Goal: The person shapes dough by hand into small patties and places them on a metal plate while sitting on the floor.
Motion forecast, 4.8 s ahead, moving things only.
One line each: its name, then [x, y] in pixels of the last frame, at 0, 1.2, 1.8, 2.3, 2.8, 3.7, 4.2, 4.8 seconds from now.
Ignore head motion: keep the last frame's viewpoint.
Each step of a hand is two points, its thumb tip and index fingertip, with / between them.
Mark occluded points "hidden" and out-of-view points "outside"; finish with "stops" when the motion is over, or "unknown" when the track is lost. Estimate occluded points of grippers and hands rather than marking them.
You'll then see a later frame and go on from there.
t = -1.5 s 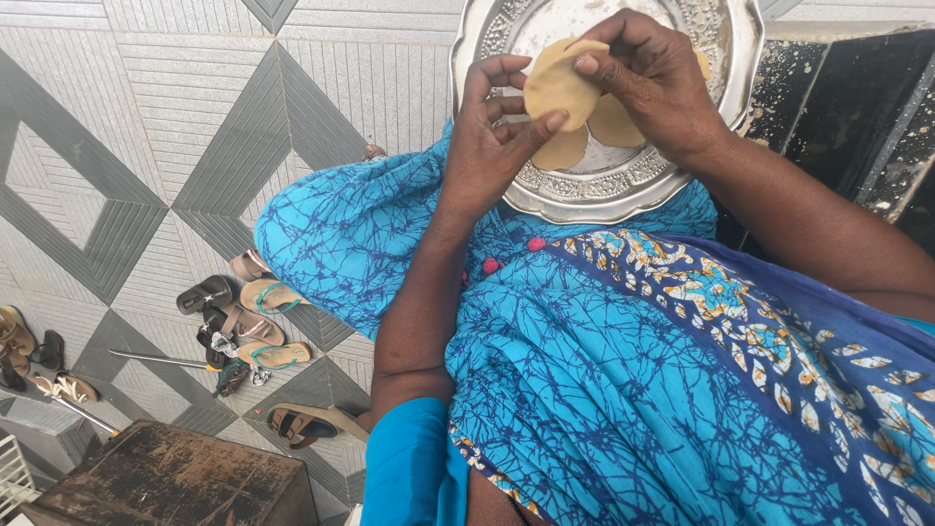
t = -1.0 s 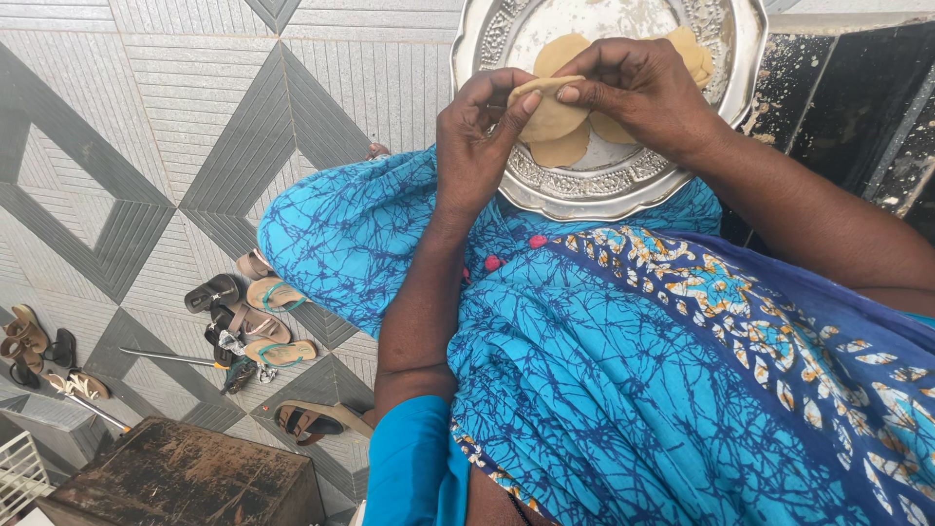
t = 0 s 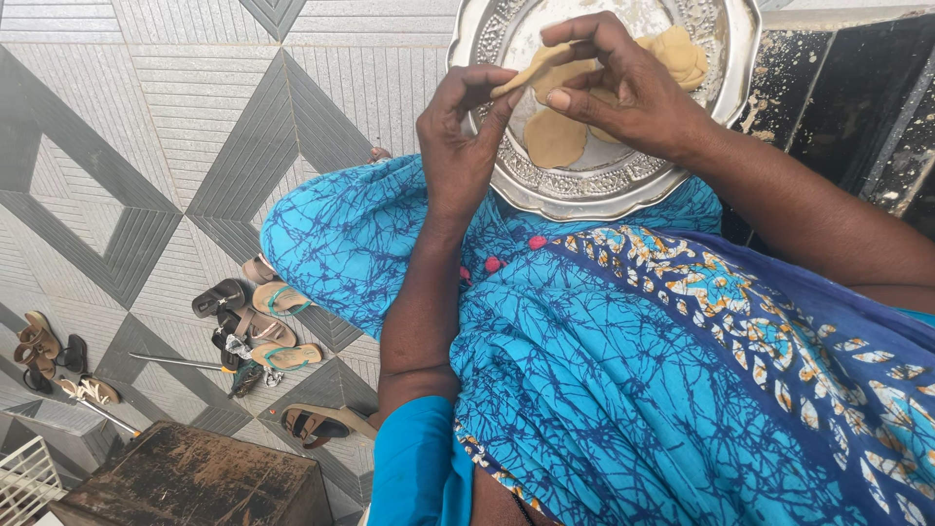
flat round dough patty: [532, 69] [552, 92] [557, 85] [563, 84] [560, 87] [510, 79] [451, 137] [451, 137]
lump of dough: [678, 58] [678, 58] [678, 58] [678, 58] [678, 58] [646, 62] [631, 63] [645, 53]
left hand: [521, 96]/[511, 74] [557, 123]/[525, 73] [556, 121]/[511, 45] [549, 113]/[514, 47] [536, 102]/[477, 33] [502, 82]/[501, 53] [472, 55]/[449, 29] [467, 21]/outside
right hand: [553, 96]/[549, 52] [562, 84]/[565, 77] [566, 80]/[571, 71] [554, 105]/[574, 87] [550, 114]/[566, 87] [618, 4]/outside [595, 45]/[594, 43] [620, 84]/[618, 17]

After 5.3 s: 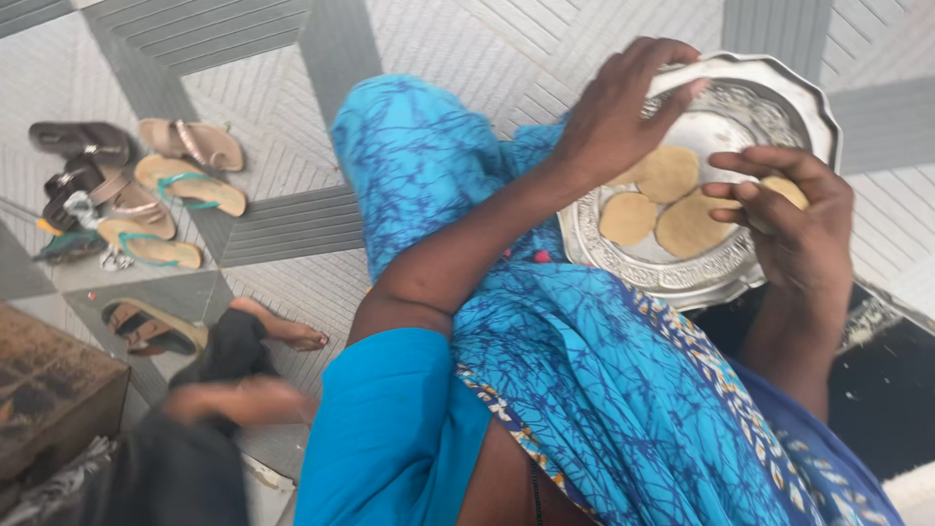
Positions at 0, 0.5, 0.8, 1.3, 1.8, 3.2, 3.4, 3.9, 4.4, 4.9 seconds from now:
lump of dough: [780, 197] [747, 145] [724, 109] [684, 175] [707, 145] [663, 150] [721, 109] [724, 112] [728, 96] [690, 73]
left hand: [699, 88]/[689, 53] [711, 105]/[719, 88] [747, 144]/[762, 70] [697, 111]/[742, 59] [693, 110]/[738, 39] [625, 59]/outside [669, 78]/[725, 15] [673, 77]/[740, 14] [680, 57]/[754, 10] [729, 68]/[726, 81]
right hand: [750, 189]/[754, 159] [872, 133]/[787, 210] [893, 150]/[766, 93] [764, 141]/[796, 51] [783, 71]/[867, 7] [706, 139]/[722, 53] [789, 12]/outside [782, 20]/outside [777, 19]/outside [888, 1]/outside

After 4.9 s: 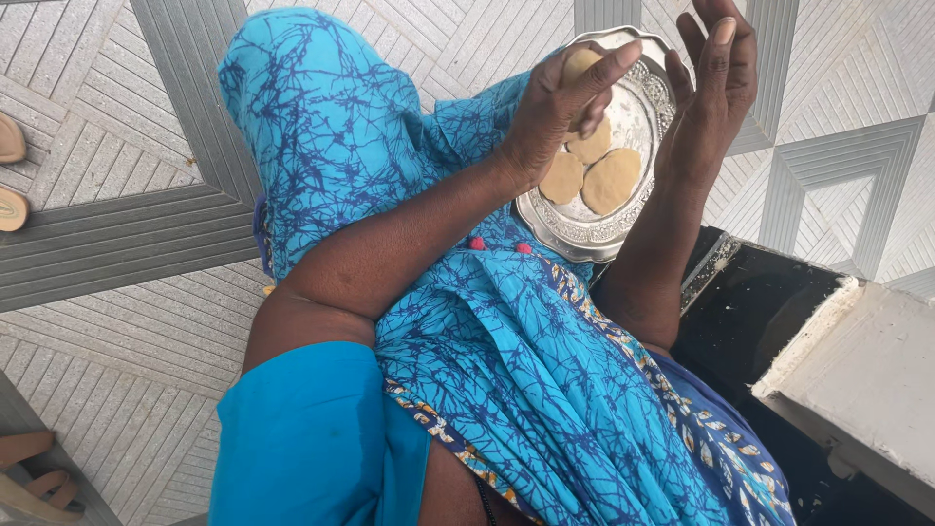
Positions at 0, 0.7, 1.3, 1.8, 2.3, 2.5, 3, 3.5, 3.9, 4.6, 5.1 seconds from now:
lump of dough: [583, 69] [580, 64] [578, 60] [640, 71] [664, 120] [722, 124] [580, 59] [598, 67] [657, 101] [581, 64] [588, 127]
left hand: [623, 67]/[611, 82] [612, 52]/outside outside/[614, 8] [619, 67]/[653, 31] [624, 33]/[653, 22] [600, 13]/[644, 37] outside/[615, 8] [589, 25]/[622, 54] [645, 81]/[673, 26] [560, 11]/[616, 27] [611, 89]/[629, 104]
right hand: [727, 37]/[714, 3] [735, 57]/[681, 115] [715, 77]/[663, 20] [694, 74]/[668, 17] [745, 69]/[687, 107] [793, 85]/[714, 151] [738, 85]/[674, 29] [695, 76]/[675, 24] [735, 67]/[678, 73] [756, 82]/[667, 27] [696, 96]/[662, 40]

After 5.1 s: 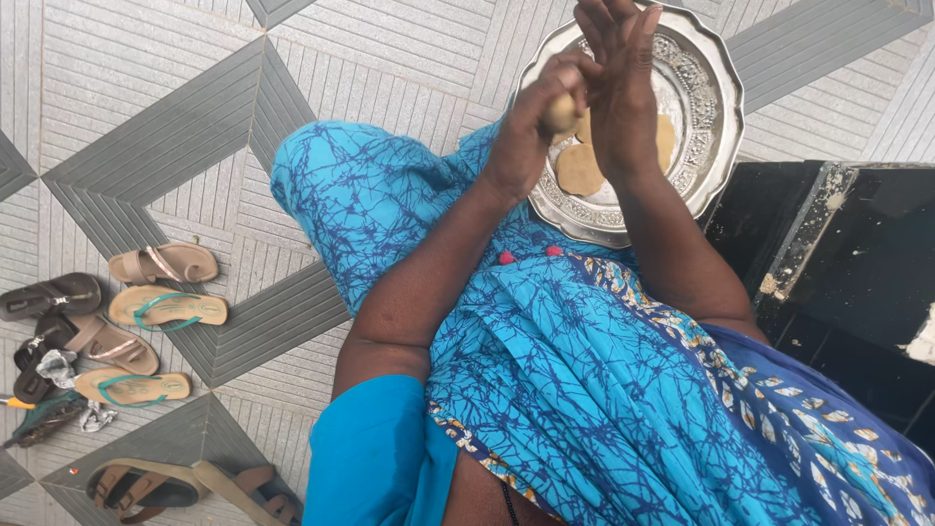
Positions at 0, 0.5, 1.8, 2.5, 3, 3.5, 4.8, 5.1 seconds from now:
lump of dough: [560, 113] [475, 152] [495, 142] [549, 115] [508, 141] [617, 80] [633, 85] [599, 74]
left hand: [562, 72]/[595, 73] [384, 40]/outside [452, 51]/outside [503, 63]/[550, 13] [408, 56]/outside [459, 43]/[535, 18] [448, 32]/[520, 20] [472, 42]/[533, 22]
right hand: [650, 40]/outside [478, 175]/[498, 84] [505, 130]/[519, 45] [582, 27]/outside [464, 155]/[475, 90] [674, 16]/[627, 107] [674, 25]/[635, 109] [689, 37]/[604, 73]

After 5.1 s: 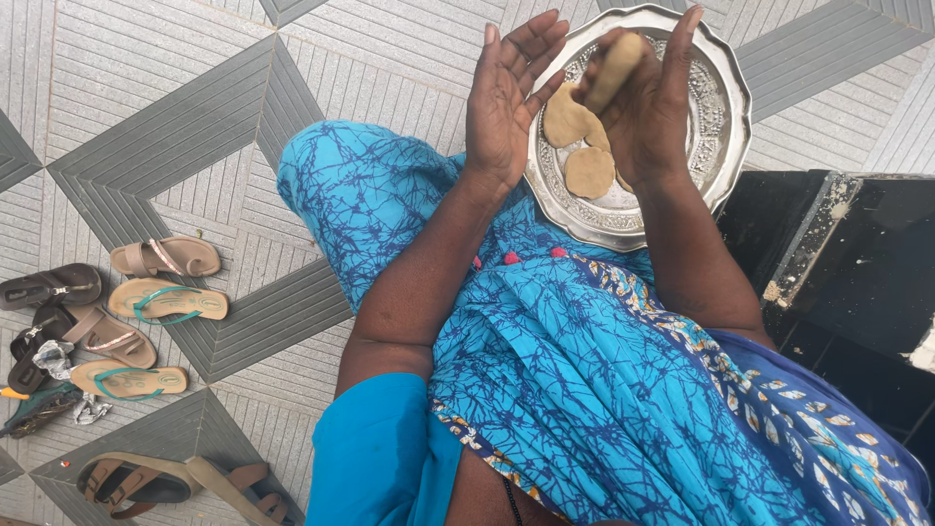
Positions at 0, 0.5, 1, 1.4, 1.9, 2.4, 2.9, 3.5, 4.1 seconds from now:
lump of dough: [614, 73] [504, 102] [582, 110] [637, 104] [511, 86] [603, 96] [645, 97] [511, 96] [586, 115]
left hand: [487, 43]/[548, 22] [471, 37]/[502, 98] [536, 63]/[586, 46] [480, 40]/[540, 32] [477, 39]/[528, 78] [587, 85]/[615, 57] [486, 42]/[545, 35] [478, 36]/[516, 77] [564, 78]/[620, 75]
right hand: [705, 35]/[619, 72] [670, 46]/[603, 40] [644, 50]/[565, 66] [681, 44]/[643, 126] [678, 51]/[605, 31] [655, 44]/[582, 47] [697, 43]/[647, 130] [666, 58]/[593, 51] [638, 105]/[606, 76]

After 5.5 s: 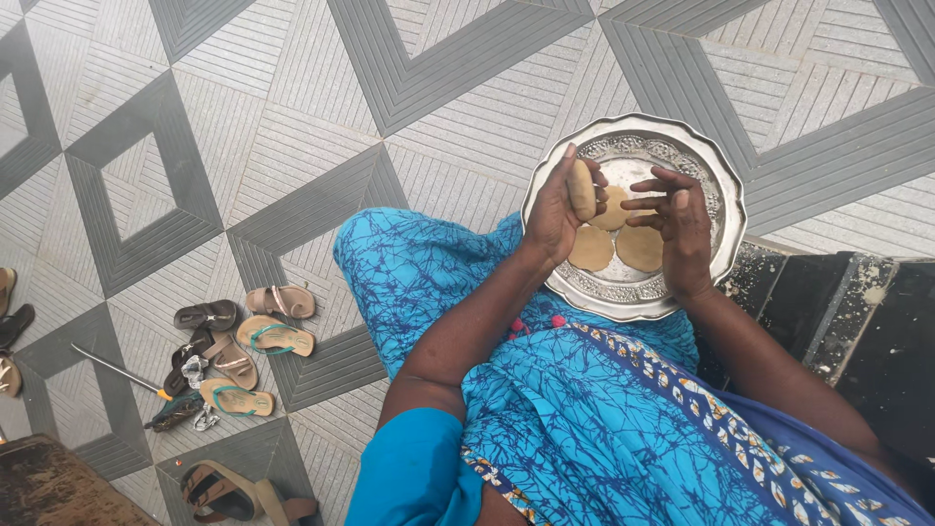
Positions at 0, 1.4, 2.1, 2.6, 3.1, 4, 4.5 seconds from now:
lump of dough: [581, 190] [648, 204] [592, 214] [568, 199] [650, 215] [656, 204] [590, 199]
left hand: [565, 148]/[594, 164] [639, 195]/[649, 175] [596, 164]/[633, 187] [556, 150]/[579, 172] [629, 191]/[651, 185] [637, 201]/[644, 188] [600, 175]/[610, 169]
right hand: [684, 194]/[655, 171] [713, 178]/[644, 186] [719, 203]/[644, 177] [699, 187]/[650, 186] [672, 190]/[626, 202] [633, 213]/[641, 197] [683, 211]/[641, 190]

